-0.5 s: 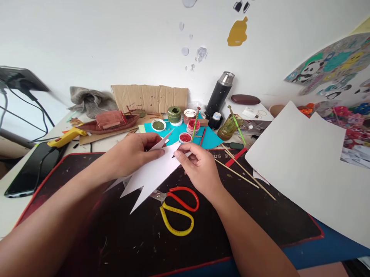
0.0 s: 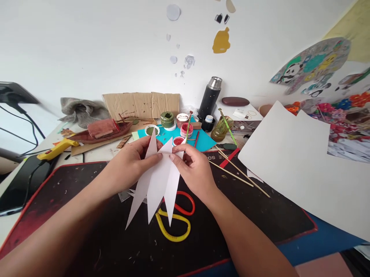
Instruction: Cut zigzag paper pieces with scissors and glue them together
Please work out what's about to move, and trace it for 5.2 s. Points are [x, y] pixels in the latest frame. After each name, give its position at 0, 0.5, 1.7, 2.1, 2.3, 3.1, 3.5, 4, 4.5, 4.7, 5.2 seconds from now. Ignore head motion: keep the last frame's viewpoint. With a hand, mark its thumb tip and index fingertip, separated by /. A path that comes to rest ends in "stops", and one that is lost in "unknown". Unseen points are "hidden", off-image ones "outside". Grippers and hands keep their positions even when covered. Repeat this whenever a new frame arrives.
white and red zigzag-cut paper piece: [157, 175] [158, 173] [157, 173] [158, 173] [160, 164] [162, 167] [162, 171] [161, 176] [162, 177] [161, 173] [147, 142]
left hand: [167, 152]/[163, 149] [167, 153]/[163, 150] [166, 159]/[163, 152] [166, 156]/[163, 152] [162, 149]/[158, 147] [165, 145]/[159, 140] [158, 154]/[157, 153] [157, 158]/[155, 160] [158, 159]/[156, 162] [156, 156]/[153, 159] [129, 129]/[125, 130]
right hand: [170, 156]/[170, 154] [170, 158]/[171, 156] [170, 158]/[169, 158] [171, 157]/[169, 155] [173, 152]/[172, 140] [172, 155]/[170, 156] [170, 159]/[166, 156] [167, 162]/[164, 162] [165, 163]/[163, 164] [163, 165]/[165, 166] [169, 154]/[169, 147]

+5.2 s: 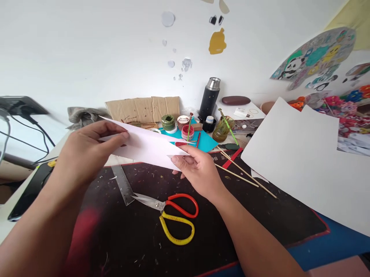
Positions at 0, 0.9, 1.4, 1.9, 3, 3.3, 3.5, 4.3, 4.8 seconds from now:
white and red zigzag-cut paper piece: [147, 146] [179, 146] [183, 145] [183, 146] [179, 150] [179, 148] [180, 147] [187, 144] [192, 142]
left hand: [130, 135]/[126, 136] [165, 145]/[159, 148] [167, 147]/[159, 145] [168, 158]/[162, 155] [167, 156]/[161, 158] [167, 155]/[163, 155] [167, 154]/[163, 154] [166, 155]/[165, 141] [178, 160]/[177, 160]
right hand: [169, 157]/[170, 149] [175, 149]/[172, 154] [178, 149]/[179, 163] [179, 153]/[187, 171] [171, 159]/[170, 167] [172, 158]/[172, 167] [173, 157]/[170, 164] [179, 150]/[182, 165] [183, 145]/[187, 162]

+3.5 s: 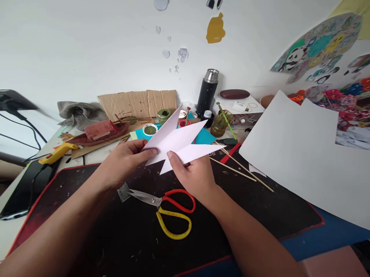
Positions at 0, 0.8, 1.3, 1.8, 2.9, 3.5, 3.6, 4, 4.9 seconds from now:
white and red zigzag-cut paper piece: [176, 142] [183, 139] [188, 137] [184, 138] [184, 140] [202, 130] stops
left hand: [162, 150]/[159, 149] [161, 151]/[161, 136] [173, 156]/[173, 156] [176, 157]/[169, 148] [174, 153]/[170, 154] [190, 180]/[185, 173] stops
right hand: [169, 153]/[166, 159] [175, 145]/[178, 161] [179, 140]/[183, 157] [176, 144]/[179, 161] [177, 144]/[179, 159] [193, 129]/[196, 139] stops

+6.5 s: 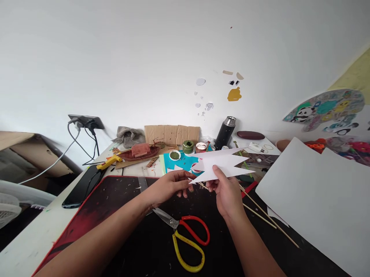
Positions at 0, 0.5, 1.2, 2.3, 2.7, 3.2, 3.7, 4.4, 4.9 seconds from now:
white and red zigzag-cut paper piece: [219, 164] [218, 164] [218, 165] [217, 166] [215, 165] [214, 166] [213, 166] [211, 167] [207, 169]
left hand: [198, 184]/[197, 180] [201, 188]/[197, 187] [201, 189]/[198, 189] [203, 191]/[199, 191] [202, 192]/[200, 192] [202, 192]/[200, 193] [201, 193]/[200, 194] [200, 188]/[199, 171] [194, 172]/[191, 173]
right hand: [211, 164]/[211, 171] [210, 165]/[211, 172] [210, 164]/[209, 174] [209, 165]/[208, 175] [209, 165]/[207, 174] [208, 165]/[206, 175] [206, 166]/[205, 175] [205, 166]/[203, 175] [199, 170]/[197, 179]

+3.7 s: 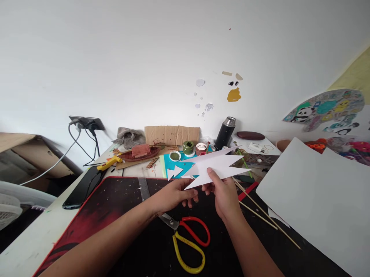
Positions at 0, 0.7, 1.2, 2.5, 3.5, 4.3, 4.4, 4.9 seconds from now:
white and red zigzag-cut paper piece: [213, 166] [211, 167] [207, 169] [196, 168] [197, 168] [198, 166] [199, 166] [194, 169]
left hand: [202, 193]/[200, 194] [201, 188]/[200, 171] [194, 173]/[191, 174] [189, 166]/[182, 164] [188, 166]/[182, 165] [175, 152]/[178, 156] [181, 162]/[180, 157] [193, 187]/[190, 155]
right hand: [206, 166]/[206, 175] [205, 166]/[204, 175] [199, 170]/[197, 179] [205, 167]/[202, 170] [204, 166]/[204, 169] [207, 165]/[206, 170] [207, 165]/[206, 169] [205, 167]/[200, 172]

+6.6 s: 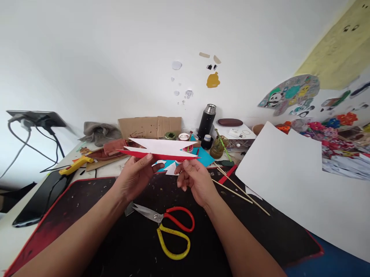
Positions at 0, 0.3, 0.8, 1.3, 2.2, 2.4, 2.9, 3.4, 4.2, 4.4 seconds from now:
white and red zigzag-cut paper piece: [161, 149] [166, 154] [169, 156] [169, 156] [171, 158] stops
left hand: [156, 153]/[155, 142] [160, 156]/[160, 143] [160, 158]/[165, 152] [162, 159]/[163, 145] [166, 160]/[165, 145] [167, 162]/[166, 147] [167, 161]/[166, 146] [168, 162]/[166, 146] [169, 161]/[167, 147] [169, 162]/[168, 148]

